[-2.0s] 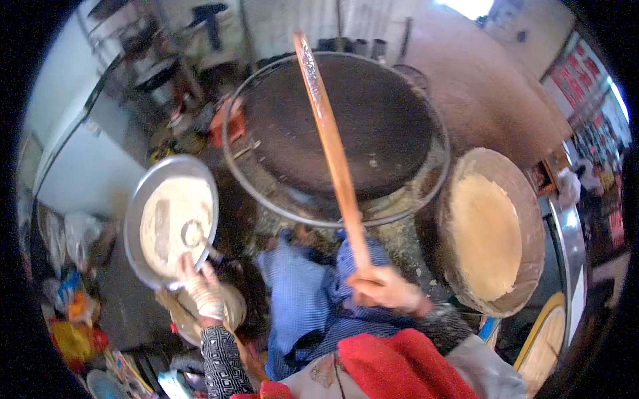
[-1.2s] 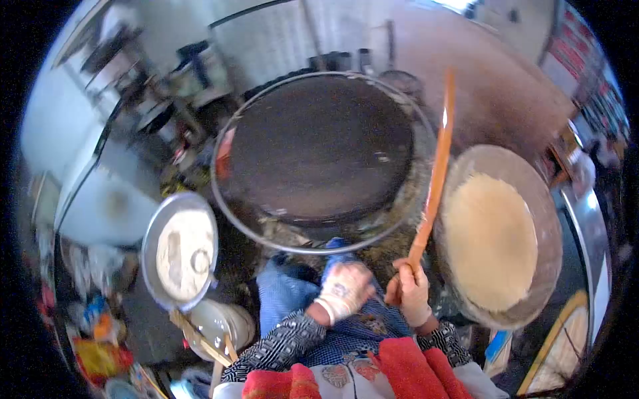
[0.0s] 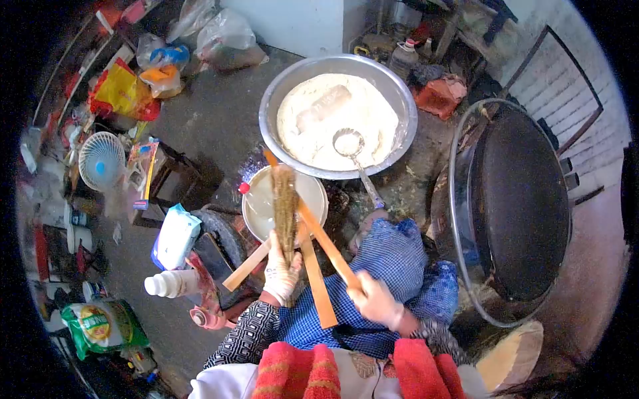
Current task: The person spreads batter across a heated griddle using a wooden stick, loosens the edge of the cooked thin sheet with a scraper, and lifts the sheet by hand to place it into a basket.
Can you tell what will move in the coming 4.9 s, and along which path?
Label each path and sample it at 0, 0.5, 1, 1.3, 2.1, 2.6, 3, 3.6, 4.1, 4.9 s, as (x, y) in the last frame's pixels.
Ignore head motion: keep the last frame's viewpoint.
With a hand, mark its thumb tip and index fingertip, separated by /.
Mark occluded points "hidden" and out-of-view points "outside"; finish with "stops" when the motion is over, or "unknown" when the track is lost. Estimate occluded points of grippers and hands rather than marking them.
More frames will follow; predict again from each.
long wooden spreading stick: (313, 225) (416, 208) (501, 251) (504, 271) (499, 273) (499, 271) (516, 281) (546, 276) (543, 274) (552, 290)
metal ladle with blue handle: (358, 167) (358, 167) (363, 166) (366, 123) (373, 152) (371, 157) (384, 180) (338, 178) (549, 261) (532, 261)
straw brush: (286, 214) (264, 184) (261, 194) stops
left hand: (294, 258)/(272, 228) (278, 211)/(255, 190) (372, 179)/(373, 188) (367, 147)/(360, 140) (358, 181)/(358, 163) (357, 195)/(356, 178) (366, 199)/(368, 204) (319, 176)/(324, 191) (512, 293)/(518, 260) (480, 273)/(505, 269)
right hand: (349, 288)/(355, 282) (402, 311)/(408, 308) (443, 325)/(446, 324) (447, 326)/(447, 330) (451, 326)/(450, 328) (448, 322)/(446, 325) (456, 321)/(457, 322) (487, 323)/(487, 322) (498, 303)/(499, 306) (508, 311)/(510, 309)

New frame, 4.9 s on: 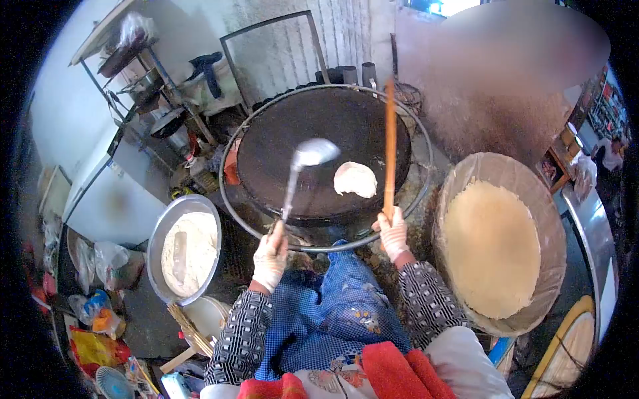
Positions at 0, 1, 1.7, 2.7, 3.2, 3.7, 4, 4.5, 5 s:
long wooden spreading stick: (390, 152) (338, 199) (358, 183) (362, 203) (358, 175) (353, 177) (350, 175) (332, 182) (343, 169)
metal ladle with blue handle: (292, 190) (200, 296) stops
left hand: (281, 243)/(281, 221) (298, 270)/(290, 261) (327, 263)/(323, 250) (300, 257)/(293, 243) (279, 249)/(276, 239) (269, 242)/(260, 237) (317, 267)/(305, 246) (293, 258)/(288, 242) (278, 252)/(275, 240)
right hand: (380, 214)/(383, 210) (383, 243)/(394, 242) (393, 224)/(404, 225) (386, 227)/(393, 224) (395, 215)/(404, 215) (394, 216)/(403, 217) (389, 215)/(399, 215) (379, 220)/(390, 221) (382, 208)/(392, 209)

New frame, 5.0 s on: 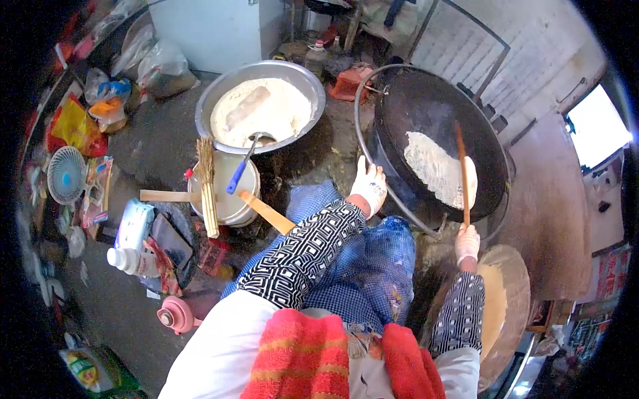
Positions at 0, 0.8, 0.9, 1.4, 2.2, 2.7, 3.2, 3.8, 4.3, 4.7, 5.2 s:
long wooden spreading stick: (464, 175) (468, 185) (472, 185) (467, 191) (467, 190) (475, 189) (461, 205) (463, 201) (472, 186) (458, 188) (475, 191)
round black griddle with metal ring: (441, 142) (443, 147) (445, 148) (446, 150) (448, 152) (464, 162) (470, 166) (461, 150) (462, 150) (470, 154) (457, 151)
left hand: (379, 185)/(381, 173) (390, 206)/(395, 192) (388, 203)/(393, 190) (380, 184)/(381, 173) (387, 200)/(395, 191) (374, 187)/(380, 169) (393, 223)/(401, 200) (385, 203)/(386, 182) (381, 189)/(379, 167) (390, 211)/(396, 183) (387, 206)/(393, 188)
right hand: (463, 224)/(466, 231) (463, 232)/(466, 238) (467, 230)/(470, 236) (462, 238)/(464, 244) (466, 230)/(466, 235) (470, 232)/(467, 238) (456, 240)/(456, 243) (463, 237)/(464, 244) (462, 238)/(465, 242) (465, 240)/(467, 245) (469, 234)/(470, 242)

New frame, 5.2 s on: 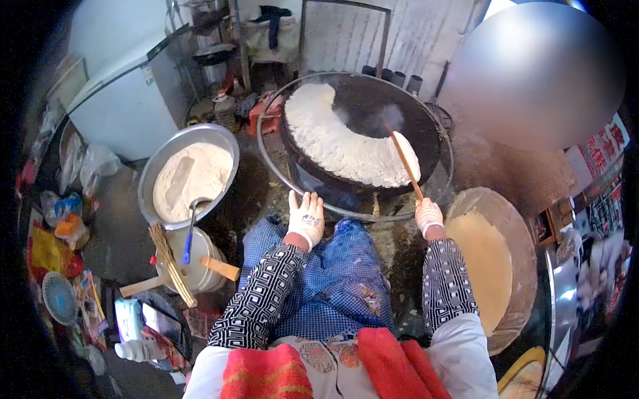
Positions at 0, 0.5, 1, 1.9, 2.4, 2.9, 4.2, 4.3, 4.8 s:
long wooden spreading stick: (403, 160) (397, 168) (388, 152) (394, 153) (398, 159) (372, 166) (404, 164) (408, 166) (409, 165)
round black griddle with metal ring: (361, 135) (350, 137) (345, 136) (349, 142) (354, 143) (354, 143) (373, 135) stops
left hand: (320, 216)/(318, 197) (298, 199)/(296, 187) (298, 199)/(292, 185) (310, 209)/(309, 196) (296, 200)/(290, 183) (325, 222)/(326, 205) (334, 232)/(332, 207) (321, 227)/(321, 200) (307, 215)/(302, 191)
right hand: (417, 201)/(423, 207) (414, 204)/(421, 208) (410, 199)/(417, 202) (414, 194)/(421, 198) (418, 200)/(425, 205) (407, 207)/(414, 210) (418, 216)/(419, 218) (418, 207)/(419, 211) (423, 211)/(425, 209)

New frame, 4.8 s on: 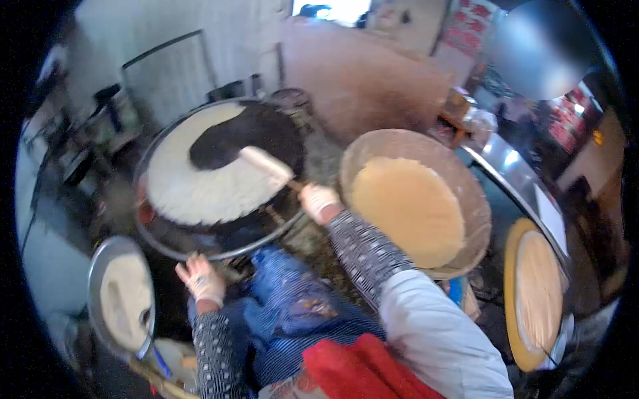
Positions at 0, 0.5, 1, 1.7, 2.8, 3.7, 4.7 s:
long wooden spreading stick: (272, 170) (250, 170) (262, 166) stops
round black griddle with metal ring: (225, 165) (208, 172) (205, 181) (203, 185) (200, 189) (202, 185) (206, 176)
left hand: (218, 273)/(200, 256) (211, 269)/(195, 253) (222, 267)/(214, 253) (202, 267)/(192, 254) (233, 267)/(224, 254) (235, 260)/(228, 251) (211, 268)/(207, 260)
right hand: (311, 200)/(312, 197) (296, 197)/(306, 196) (304, 193)/(313, 193) (303, 192)/(311, 191) (303, 198)/(313, 196) (304, 196)/(313, 194) (295, 193)/(306, 201)

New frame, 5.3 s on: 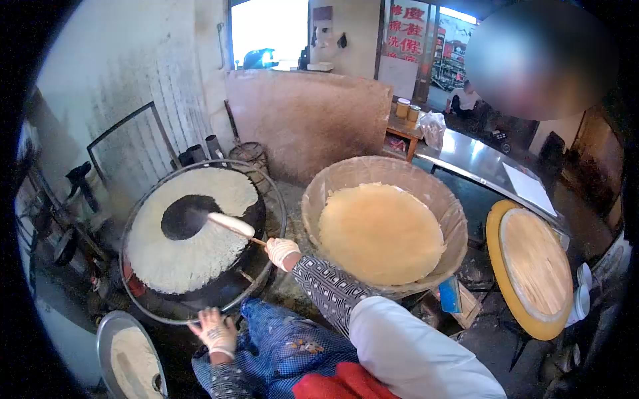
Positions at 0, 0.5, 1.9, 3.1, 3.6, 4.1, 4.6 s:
long wooden spreading stick: (238, 231) (208, 256) (219, 274) (212, 255) (222, 240) (214, 247) (213, 232)
round black griddle with metal ring: (195, 231) (183, 240) (178, 249) (186, 234) (190, 233) (178, 237) (184, 233)
left hand: (229, 322)/(213, 310) (214, 324)/(200, 314) (205, 324)/(198, 316) (207, 331)/(190, 318) (190, 330)/(175, 320) (227, 324)/(212, 316) (209, 328)/(199, 318)
right hand: (264, 248)/(272, 248) (256, 267)/(264, 264) (277, 283)/(283, 278) (262, 263)/(271, 258) (270, 256)/(277, 254) (260, 259)/(269, 256) (257, 249)/(265, 245)

